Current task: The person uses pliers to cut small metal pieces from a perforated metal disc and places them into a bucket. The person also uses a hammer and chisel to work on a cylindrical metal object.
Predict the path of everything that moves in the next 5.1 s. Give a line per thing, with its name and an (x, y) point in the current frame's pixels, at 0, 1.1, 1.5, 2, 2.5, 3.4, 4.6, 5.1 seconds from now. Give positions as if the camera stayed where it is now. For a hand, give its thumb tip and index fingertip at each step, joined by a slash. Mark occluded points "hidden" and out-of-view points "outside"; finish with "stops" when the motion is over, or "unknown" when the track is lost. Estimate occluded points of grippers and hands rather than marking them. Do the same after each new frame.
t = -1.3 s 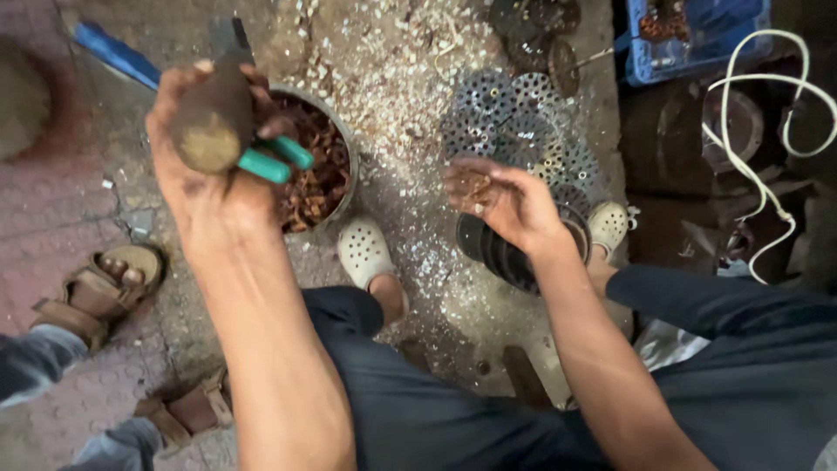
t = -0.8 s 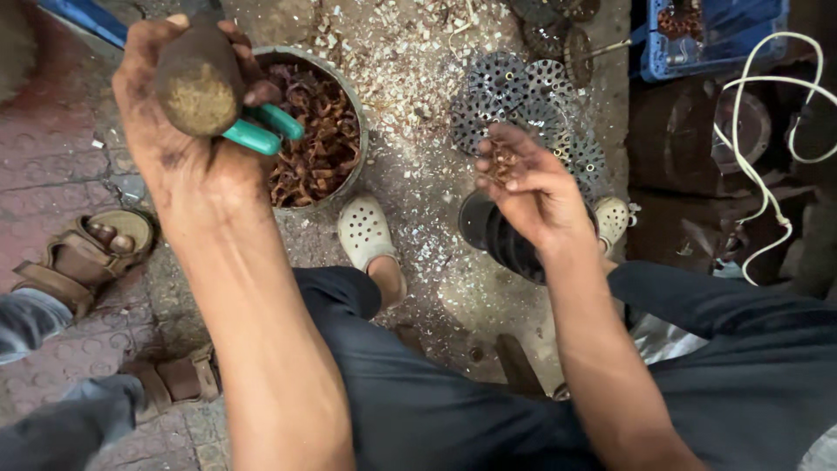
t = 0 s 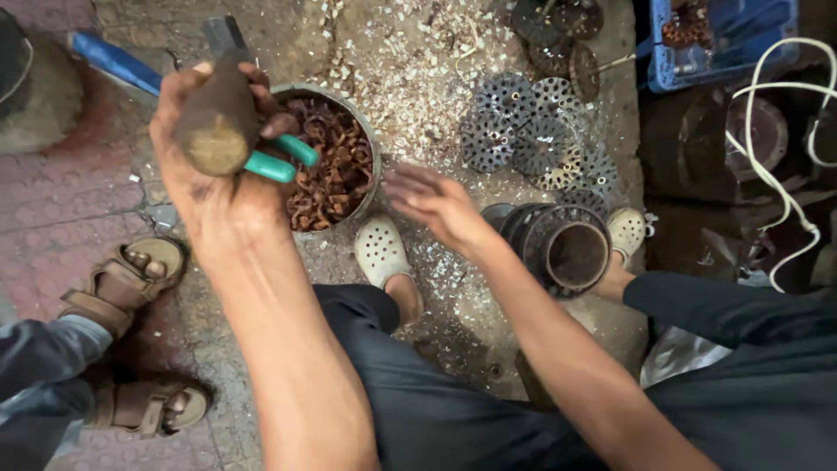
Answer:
wooden-handled hammer: (220, 107) (595, 332) (644, 314) (657, 310) (609, 301) (542, 292) (585, 288) (753, 237)
green-handled pliers: (275, 157) (606, 305) (582, 318) (448, 285) (410, 269) (366, 149) (403, 183) (504, 212)
blue chisel: (120, 63) (647, 280) (609, 301) (456, 238) (404, 211) (354, 84) (396, 116) (533, 188)
left hand: (166, 88)/(198, 82) (637, 326)/(620, 289) (612, 338)/(582, 306) (487, 269)/(468, 262) (453, 239)/(419, 230) (405, 127)/(373, 121) (425, 141)/(424, 145) (530, 218)/(528, 209)
right hand: (408, 202)/(399, 167) (626, 277)/(597, 274) (639, 300)/(628, 292) (650, 306)/(647, 302) (583, 318)/(589, 318) (546, 337)/(547, 326) (566, 308)/(577, 308) (718, 278)/(722, 272)

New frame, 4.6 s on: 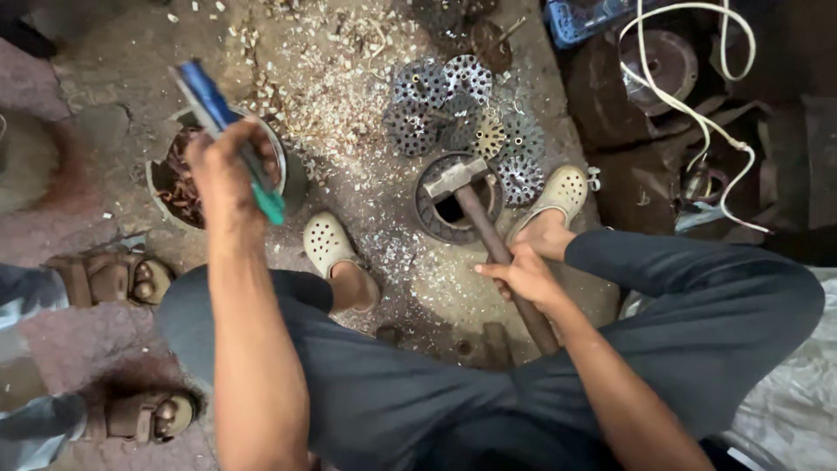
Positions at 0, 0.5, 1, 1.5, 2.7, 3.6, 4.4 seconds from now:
wooden-handled hammer: (494, 246) (613, 162) (588, 159) (549, 96) (518, 205) (559, 241) (505, 294)
green-handled pliers: (242, 164) (392, 185) (421, 170) hidden hidden hidden (220, 293)
blue chisel: (214, 105) (415, 158) (437, 161) (436, 179) (439, 75) (345, 244) (180, 272)
dark flanged metal cylinder: (458, 199) (458, 199) (453, 199) (461, 199) (431, 98) hidden hidden
left hand: (251, 123)/(256, 127) (416, 186)/(418, 179) (439, 187)/(410, 157) (447, 192)/(420, 183) (450, 93)/(418, 79) (383, 238)/(373, 263) (209, 267)/(201, 276)
right hand: (478, 268)/(491, 267) (588, 208)/(597, 203) (555, 139)/(572, 148) (530, 97)/(540, 107) (502, 200)/(505, 204) (538, 234)/(551, 245) (490, 295)/(498, 306)

